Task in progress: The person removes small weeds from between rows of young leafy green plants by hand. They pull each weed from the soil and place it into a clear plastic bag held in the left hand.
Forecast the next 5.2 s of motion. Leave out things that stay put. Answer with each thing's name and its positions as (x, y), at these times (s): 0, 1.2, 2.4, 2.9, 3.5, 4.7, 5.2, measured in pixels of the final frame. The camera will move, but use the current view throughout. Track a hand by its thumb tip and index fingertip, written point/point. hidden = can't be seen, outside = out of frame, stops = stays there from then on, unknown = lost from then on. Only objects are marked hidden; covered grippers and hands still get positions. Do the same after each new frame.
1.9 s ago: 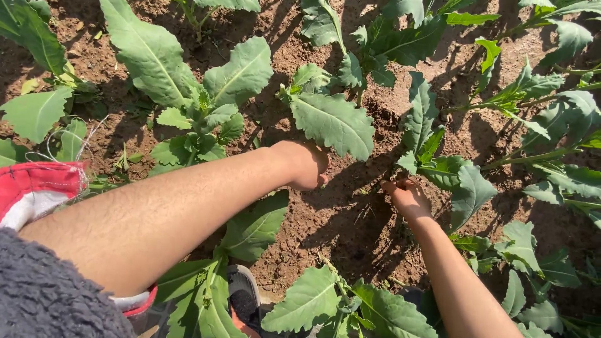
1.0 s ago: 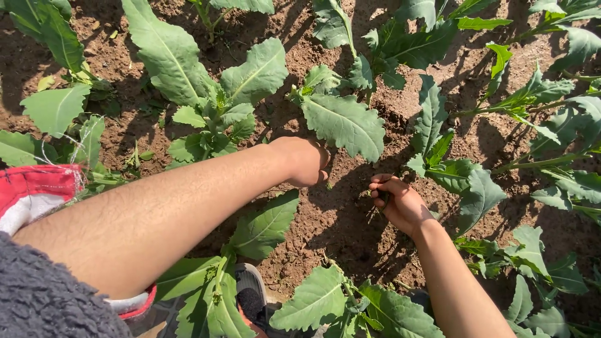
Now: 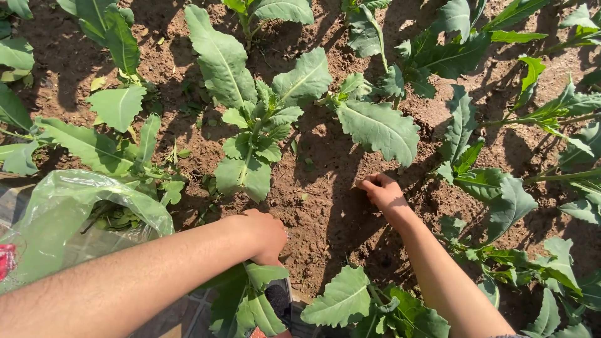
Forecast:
bunch of small green weeds: hidden (321, 193) (317, 162) (313, 166) (306, 143) (322, 135) hidden
left hand: (282, 267)/(272, 247) (265, 267)/(252, 245) (292, 250)/(285, 225) (288, 169)/(294, 157) (245, 165)/(257, 146) (236, 161)/(253, 142) (238, 162)/(255, 142)
right hand: (361, 185)/(363, 187) (307, 200)/(309, 195) (306, 170)/(312, 163) (309, 159)/(308, 155) (293, 146)/(298, 149) (322, 124)/(314, 120) (319, 111)/(330, 130)

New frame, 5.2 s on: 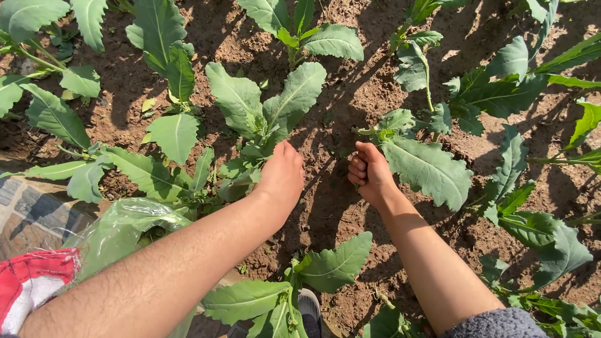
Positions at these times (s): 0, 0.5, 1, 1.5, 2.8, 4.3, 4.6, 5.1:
left hand: (278, 190)/(294, 170) (294, 182)/(301, 175) (215, 229)/(200, 222) (97, 271)/(91, 269) (283, 200)/(293, 166) (276, 187)/(280, 174) stops
right hand: (358, 141)/(368, 161) (345, 142)/(352, 169) (169, 163)/(196, 190) (132, 260)/(145, 260) (341, 151)/(350, 148) (346, 156)/(354, 147) (343, 156)/(349, 147) (355, 151)/(355, 151)

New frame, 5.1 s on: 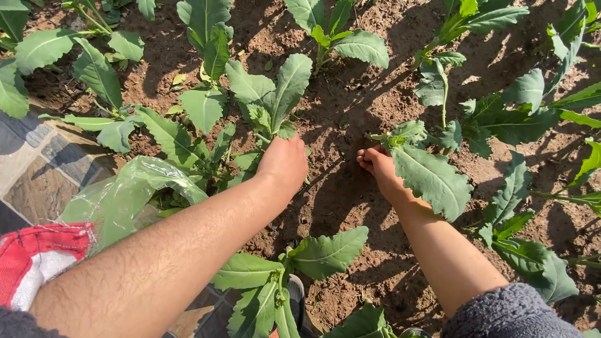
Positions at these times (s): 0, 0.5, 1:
right hand: (363, 155)/(363, 156) (343, 156)/(349, 153) (342, 156)/(347, 155)

